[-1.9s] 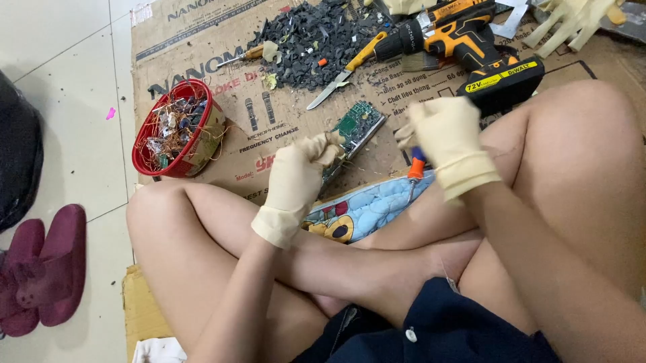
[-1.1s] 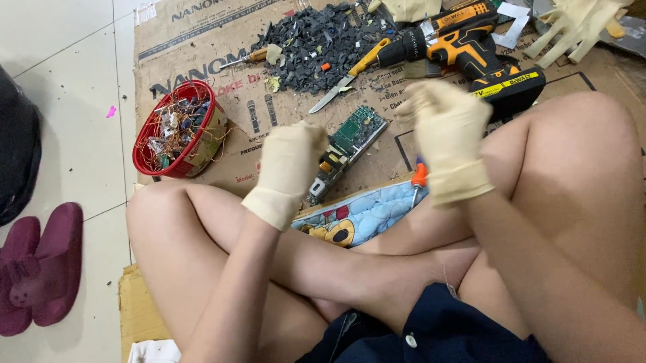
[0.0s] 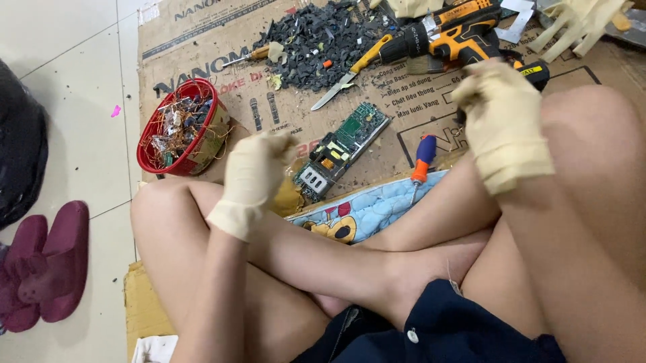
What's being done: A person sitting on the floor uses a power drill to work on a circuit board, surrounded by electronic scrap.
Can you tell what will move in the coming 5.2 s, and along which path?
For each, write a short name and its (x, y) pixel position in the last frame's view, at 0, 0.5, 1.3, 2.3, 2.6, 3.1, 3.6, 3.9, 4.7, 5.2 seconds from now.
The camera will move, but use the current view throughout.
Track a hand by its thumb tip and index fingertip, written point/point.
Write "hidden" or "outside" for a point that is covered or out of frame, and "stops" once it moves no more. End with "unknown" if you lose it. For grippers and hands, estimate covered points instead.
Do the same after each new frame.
small yellow ring core: hidden (290, 136) (342, 148) (362, 116) (344, 136) (352, 139) (356, 154) (360, 148) (363, 161) (365, 158)
thin copper wire: hidden hidden (347, 164) (381, 130) (357, 151) (356, 156) (348, 156) (349, 155) (351, 158) (349, 162)
left hand: (294, 146)/(297, 146) (292, 137)/(300, 131) (364, 149)/(337, 129) (306, 152)/(323, 162) (354, 149)/(356, 141) (348, 159)/(350, 156) (337, 157)/(346, 167) (339, 148)/(343, 165) (337, 158)/(342, 165) (355, 163)/(346, 177)
right hand: (477, 69)/(479, 68) (422, 94)/(407, 90) (345, 182)/(340, 165) (395, 129)/(392, 142) (373, 147)/(368, 158) (369, 140)/(366, 152) (356, 145)/(352, 154) (363, 129)/(356, 149) (362, 139)/(366, 165) (349, 160)/(366, 183)

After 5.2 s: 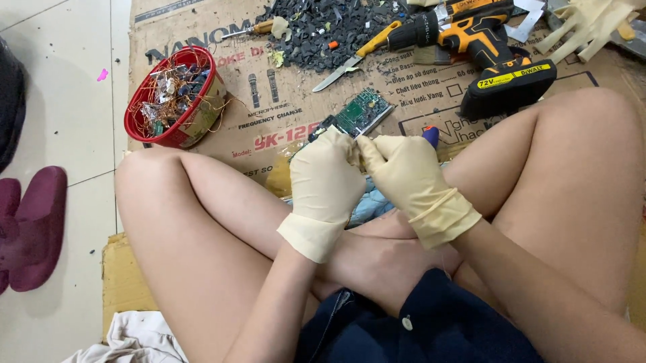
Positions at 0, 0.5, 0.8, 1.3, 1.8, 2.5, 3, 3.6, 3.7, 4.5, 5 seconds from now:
small yellow ring core: (373, 141) (374, 139) (356, 126) (370, 131) (332, 201) (353, 1) stops
thin copper wire: (356, 144) (356, 150) (350, 155) (348, 157) (341, 173) (326, 151) (374, 121) (406, 95) (412, 100) (402, 90) (416, 103)
left hand: (362, 145)/(352, 159) (342, 154)/(351, 159) (338, 154)/(346, 160) (341, 156)/(347, 162) (345, 159)/(348, 163) (314, 140)/(327, 140) (397, 136)/(329, 29) (386, 94)/(374, 99) (419, 117)/(378, 114) (411, 119)/(403, 116) (389, 105)/(405, 116)
right hand: (356, 143)/(370, 168) (368, 132)/(376, 149) (360, 116)/(350, 123) (382, 116)/(367, 141) (332, 194)/(339, 214) (370, 135)/(412, 65) (374, 91)/(373, 46) outside/(435, 48) outside/(453, 29) (394, 69)/(393, 83) (434, 65)/(428, 89)

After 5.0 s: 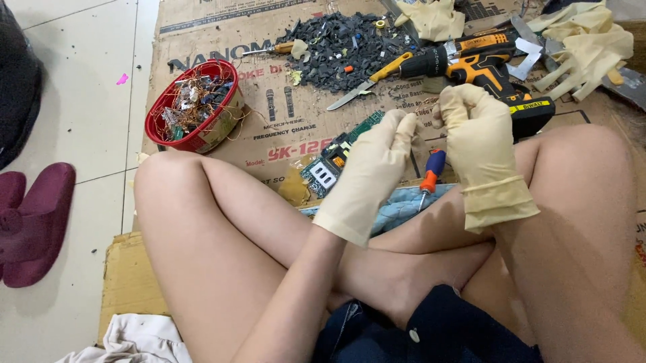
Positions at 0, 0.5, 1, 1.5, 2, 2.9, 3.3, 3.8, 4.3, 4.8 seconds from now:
thin copper wire: (429, 119) (414, 109) (444, 140) (450, 128) (453, 164) (464, 141) (450, 152) (428, 178) (416, 180) (404, 151)
left hand: (407, 118)/(419, 130) (386, 118)/(399, 137) (378, 114)/(389, 134) (410, 156)/(417, 165) (443, 154)/(452, 164) (417, 148)/(411, 155) (444, 198)/(430, 138) (440, 205)/(444, 181) (426, 169)/(418, 166) (404, 162)/(397, 165)
right hand: (447, 86)/(440, 108) (431, 93)/(423, 101) (476, 130)/(467, 125) (420, 131)/(404, 141) (494, 104)/(459, 142) (521, 87)/(482, 125) (497, 112)/(469, 139) (435, 139)/(423, 153) (412, 137)/(401, 156) (373, 156)/(383, 159)

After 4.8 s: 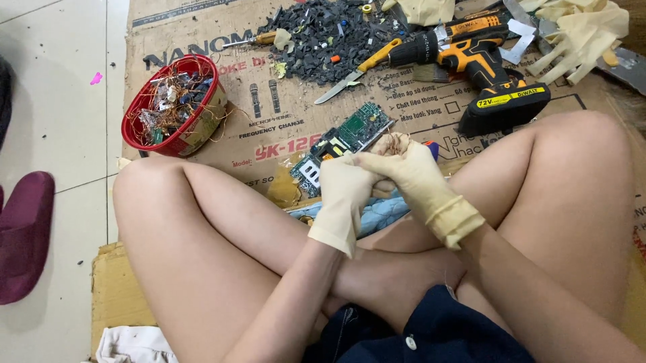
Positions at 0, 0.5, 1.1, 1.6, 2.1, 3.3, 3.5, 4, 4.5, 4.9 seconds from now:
thin copper wire: (393, 147) (427, 154) (410, 154) (394, 165) (386, 164) (381, 175) (383, 173) (407, 163) (423, 164) (440, 153)
left hand: (393, 159)/(386, 162) (407, 164)/(395, 154) (363, 162)/(360, 164) (392, 149)/(394, 131) (401, 176)/(389, 129) (381, 152)/(385, 151) (382, 157)/(389, 143) (401, 147)/(401, 144) (429, 150)/(428, 150) (444, 168)/(441, 135)
right hand: (360, 155)/(371, 156) (420, 123)/(426, 135) (406, 122)/(420, 159) (387, 173)/(389, 176) (388, 164)/(397, 181) (360, 185)/(390, 201) (365, 188)/(392, 201) (408, 124)/(415, 159) (430, 122)/(423, 143) (456, 113)/(436, 139)

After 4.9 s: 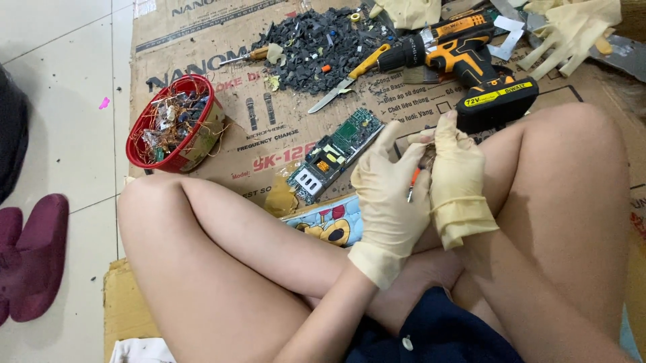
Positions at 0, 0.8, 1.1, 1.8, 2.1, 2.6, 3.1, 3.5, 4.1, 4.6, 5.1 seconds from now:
thin copper wire: (429, 151) (436, 147) (432, 146) (423, 142) (419, 141) (422, 150) (381, 153) (283, 145) (170, 136) stops
left hand: (429, 166)/(424, 134) (322, 137)/(324, 117) (353, 147)/(356, 126) (379, 148)/(382, 148) (388, 143)/(387, 137) (416, 164)/(406, 158) (382, 160)/(386, 168) (332, 149)/(338, 149) (228, 112)/(197, 104) (317, 107)/(308, 95) (316, 106)/(264, 98)
right hand: (442, 111)/(425, 138) (474, 102)/(435, 140) (456, 107)/(437, 150) (425, 110)/(425, 164) (427, 106)/(418, 126) (428, 113)/(399, 125) (387, 140)/(386, 124) (375, 161)/(383, 130) (363, 167)/(365, 161) (304, 216)/(313, 213) (302, 247)/(296, 243)

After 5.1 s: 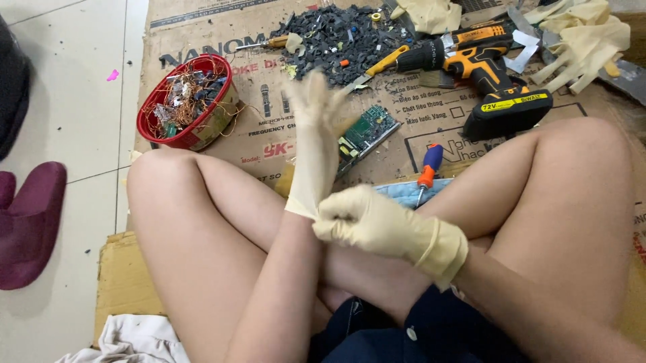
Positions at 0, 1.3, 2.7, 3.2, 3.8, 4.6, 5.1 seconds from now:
green circuit board in metal chassis: (357, 139) (374, 102) (379, 121) (332, 127) (302, 120) (287, 133) (290, 131)
orange and black cordless drill: (477, 66) (477, 66) (477, 66) (467, 71) (452, 68) (403, 180) (409, 166)
left hand: (346, 93)/(292, 81) (351, 139)/(343, 98) (381, 140)/(380, 130) (332, 135)/(323, 145) (310, 103)/(317, 111) (302, 107)/(289, 117) (274, 93)/(297, 117)
right hand: (319, 229)/(313, 225) (420, 90)/(403, 112) (430, 80)/(408, 106) (468, 86)/(489, 81) (442, 91)/(439, 90) (396, 169)/(392, 179) (393, 179)/(394, 187)

